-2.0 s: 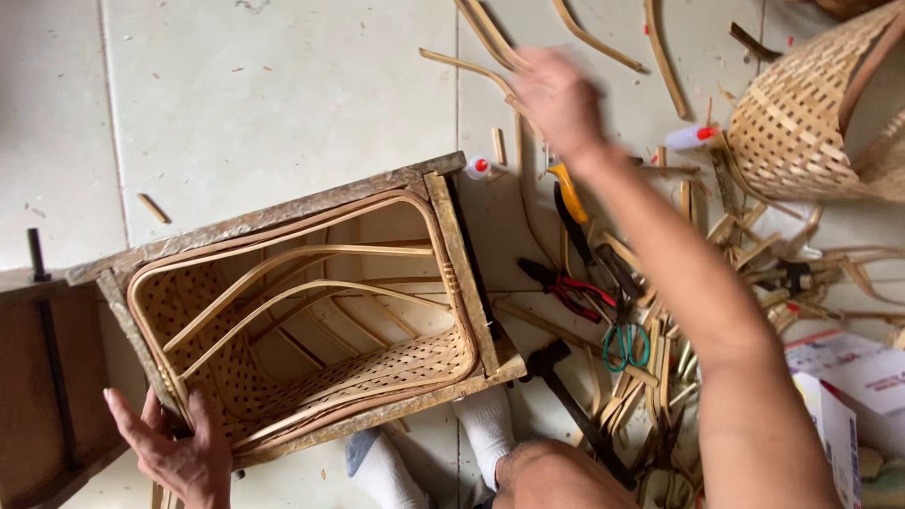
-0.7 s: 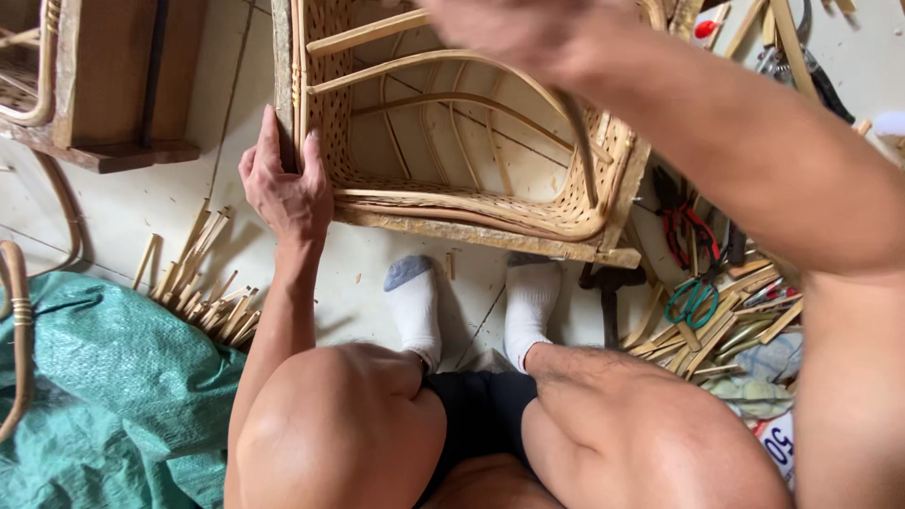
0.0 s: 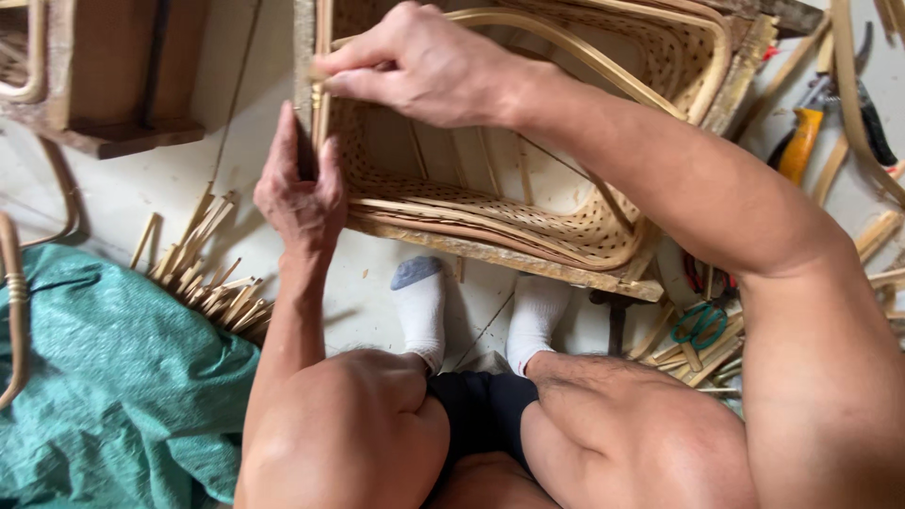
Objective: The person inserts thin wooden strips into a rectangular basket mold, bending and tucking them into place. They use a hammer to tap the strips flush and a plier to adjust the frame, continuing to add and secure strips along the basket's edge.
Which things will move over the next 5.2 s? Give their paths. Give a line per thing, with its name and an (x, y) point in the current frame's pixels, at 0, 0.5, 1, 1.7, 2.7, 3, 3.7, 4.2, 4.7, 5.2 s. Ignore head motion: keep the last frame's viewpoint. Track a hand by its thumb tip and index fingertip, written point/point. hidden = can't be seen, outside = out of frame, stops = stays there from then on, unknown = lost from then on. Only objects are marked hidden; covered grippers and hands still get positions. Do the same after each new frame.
dark hammer: (617, 322) (617, 322) (617, 322) (617, 322) (674, 309) (692, 282) (716, 362) (729, 256) (780, 191) (791, 122)
curved bamboo strip: (573, 158) (550, 150) (505, 109) stops
left hand: (331, 141)/(282, 102) (329, 143)/(316, 108) (336, 134)/(266, 84) (496, 280)/(510, 203) (503, 262)/(513, 226) (494, 261)/(510, 220) (648, 246)/(627, 236) (649, 241)/(630, 228) (630, 131)/(621, 128) outside
right hand: (331, 92)/(309, 69) (358, 139)/(343, 116) (447, 143)/(446, 90) (657, 227)/(701, 179) (664, 313)/(670, 294) (687, 278)/(686, 279) (712, 359)/(697, 345) (722, 253)/(710, 242) (784, 172)/(757, 185) (794, 84)/(762, 115)

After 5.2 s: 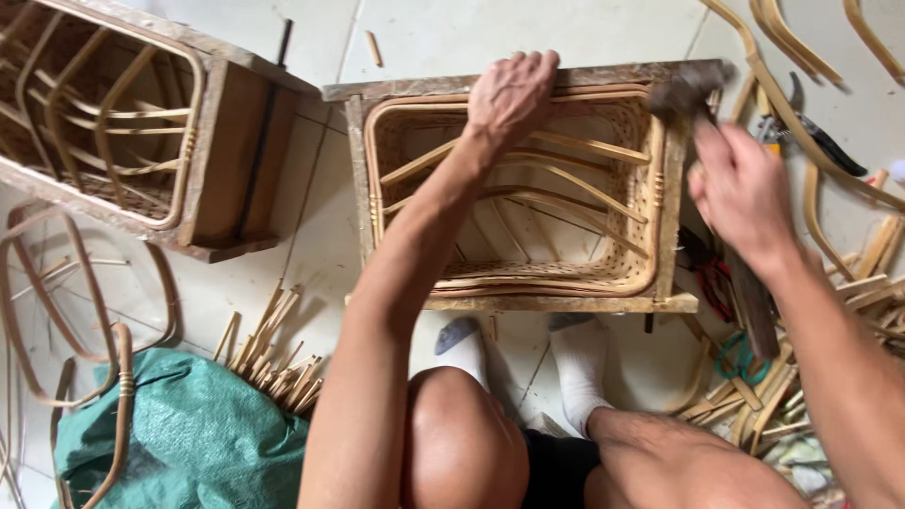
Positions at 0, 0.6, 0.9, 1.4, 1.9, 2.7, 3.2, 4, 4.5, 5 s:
dark hammer: (718, 167) (662, 373) (672, 362) stops
curved bamboo strip: hidden hidden hidden hidden hidden (623, 202) (622, 197) (619, 186) (619, 192) (636, 177)
left hand: (532, 74)/(535, 62) (557, 216)/(555, 120) (553, 225)/(543, 142) (527, 304)/(540, 244) (531, 307)/(531, 274) (534, 304)/(525, 276) (532, 299)/(533, 271) (575, 90)/(551, 29) (550, 96)/(590, 70) (493, 101)/(454, 40)
right hand: (705, 142)/(694, 165) (667, 361)/(670, 366) (702, 319)/(704, 328) unknown

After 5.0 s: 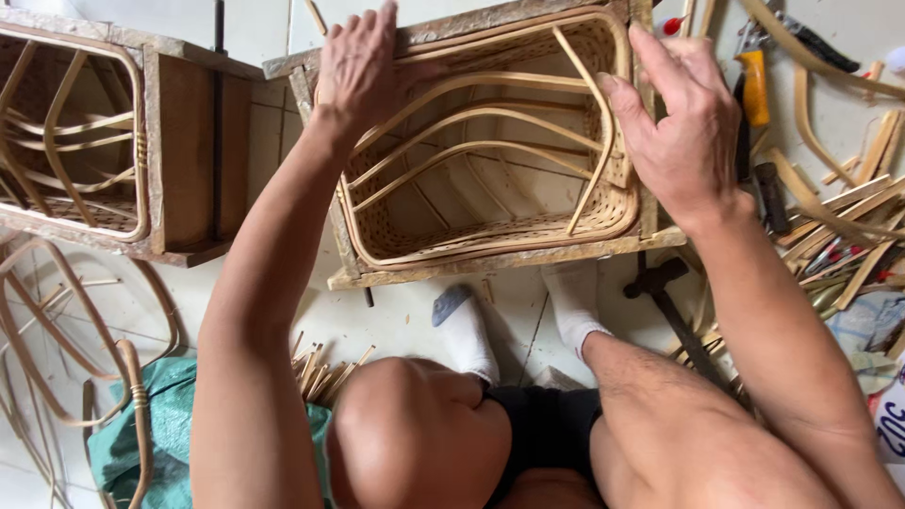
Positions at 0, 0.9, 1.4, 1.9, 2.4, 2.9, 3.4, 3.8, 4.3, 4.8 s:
curved bamboo strip: hidden hidden hidden (711, 83) (564, 149) (564, 142) (558, 140) (562, 137) (547, 131) (547, 131)
left hand: (453, 65)/(401, 2) (458, 220)/(442, 163) (465, 271)/(465, 224) (507, 275)/(504, 233) (509, 266)/(497, 240) (505, 267)/(498, 233) (499, 57)/(517, 5) (496, 54)/(535, 17) (475, 195)/(497, 158) (445, 281)/(461, 252)
right hand: (594, 79)/(620, 27) outside unknown

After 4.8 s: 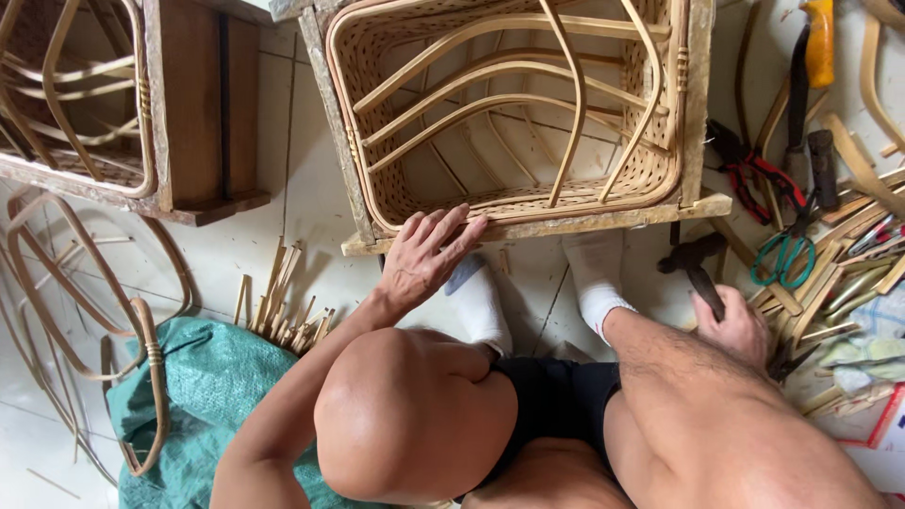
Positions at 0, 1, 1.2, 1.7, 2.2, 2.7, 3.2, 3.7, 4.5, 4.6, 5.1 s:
dark hammer: (713, 297) (599, 234) (627, 230) (468, 262) (384, 201) (779, 263) (767, 235) (769, 72) outside outside outside
left hand: (465, 246)/(484, 214) (459, 240)/(486, 206) (438, 228)/(437, 196) (335, 206)/(363, 188) (326, 205)/(359, 193) (478, 247)/(466, 211) (479, 246)/(467, 212) (395, 76)/(344, 9) (466, 8)/outside outside outside
right hand: (698, 300)/(715, 295) (599, 250)/(580, 210) (615, 241)/(604, 201) (467, 283)/(450, 242) (388, 213)/(372, 174) (764, 270)/(751, 257) (744, 232)/(741, 239) (753, 78)/(742, 89) outside outside outside

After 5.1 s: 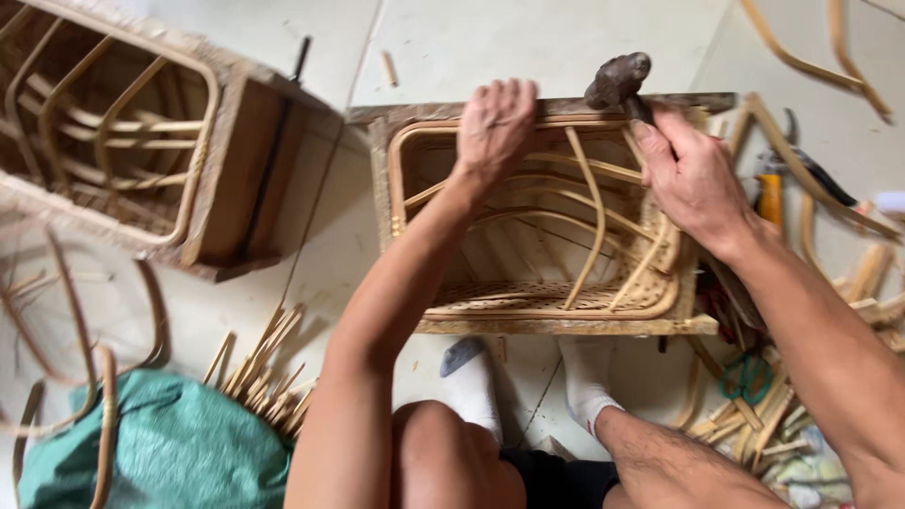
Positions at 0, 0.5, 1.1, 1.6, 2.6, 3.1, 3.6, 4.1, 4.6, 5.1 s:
wooden mold with woven basket: (537, 219) (537, 219) (537, 219) (537, 219) (537, 219) (537, 219) (537, 219) (537, 219) (537, 219) (564, 194)
dark hammer: (651, 130) (453, 107) (829, 308) (688, 381) (674, 371) stops
curved bamboo strip: hidden hidden hidden hidden (857, 44) (804, 57) (786, 176) (593, 217) (596, 218) (586, 217)
left hand: (531, 105)/(517, 91) (531, 107)/(524, 77) (548, 134)/(549, 67) (511, 327)/(511, 271) (512, 315)/(519, 274) (503, 319)/(510, 275) (516, 315)/(515, 277) (527, 321)/(526, 291) (533, 321)/(533, 286) (524, 135)/(556, 96)
right hand: (640, 127)/(630, 118) (440, 121)/(424, 87) (791, 304)/(780, 314) (667, 380)/(681, 364) (838, 44)/(864, 29) (808, 52)/(826, 44) (766, 89)/(776, 49) (590, 138)/(581, 109) (577, 141)/(579, 109) (572, 144)/(565, 114)

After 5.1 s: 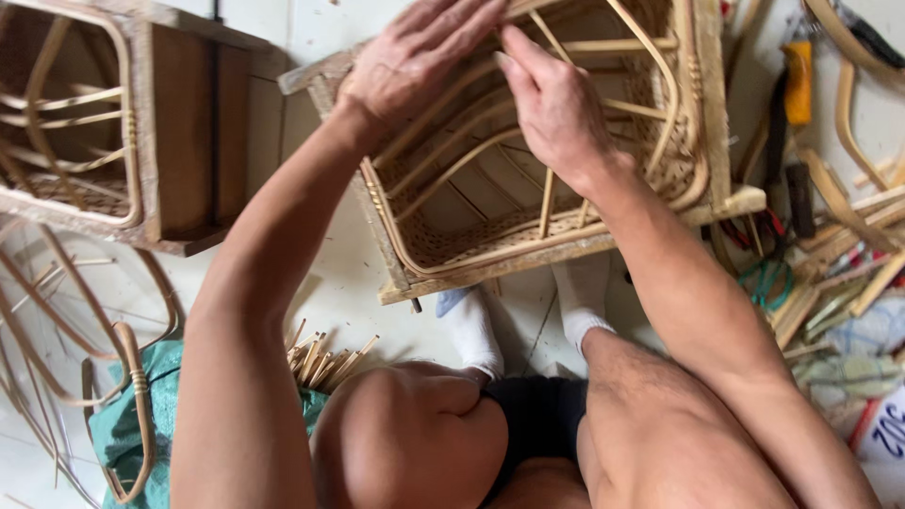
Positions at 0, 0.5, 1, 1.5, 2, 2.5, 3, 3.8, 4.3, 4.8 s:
wooden mold with woven basket: (526, 124) (527, 124) (515, 124) (515, 124) (515, 124) (515, 124) (512, 110) (532, 128) (511, 124) (511, 124)
curved bamboo strip: (549, 148) (552, 152) (529, 129) stops
curved bamboo strip: hidden hidden outside (710, 25) (466, 147) (470, 155) (489, 156) (501, 157) (481, 145) (481, 145)
curved bamboo strip: (843, 130) (843, 130) (843, 130) (843, 130) (843, 130) (843, 130) (843, 130) (843, 130) (817, 110) hidden
left hand: (468, 58)/(494, 2) (467, 45)/(513, 7) (488, 285)/(483, 237) (474, 286)/(463, 237) (467, 276)/(450, 245) (451, 258)/(440, 225) (393, 62)/(428, 18) (408, 74)/(430, 46) (456, 292)/(443, 253) (446, 282)/(433, 248)
right hand: (516, 60)/(505, 23) (514, 72)/(519, 71) outside outside (418, 37)/outside (424, 62)/(419, 21) (430, 69)/(437, 76) (474, 91)/(481, 95) (810, 112)/(824, 104) unknown

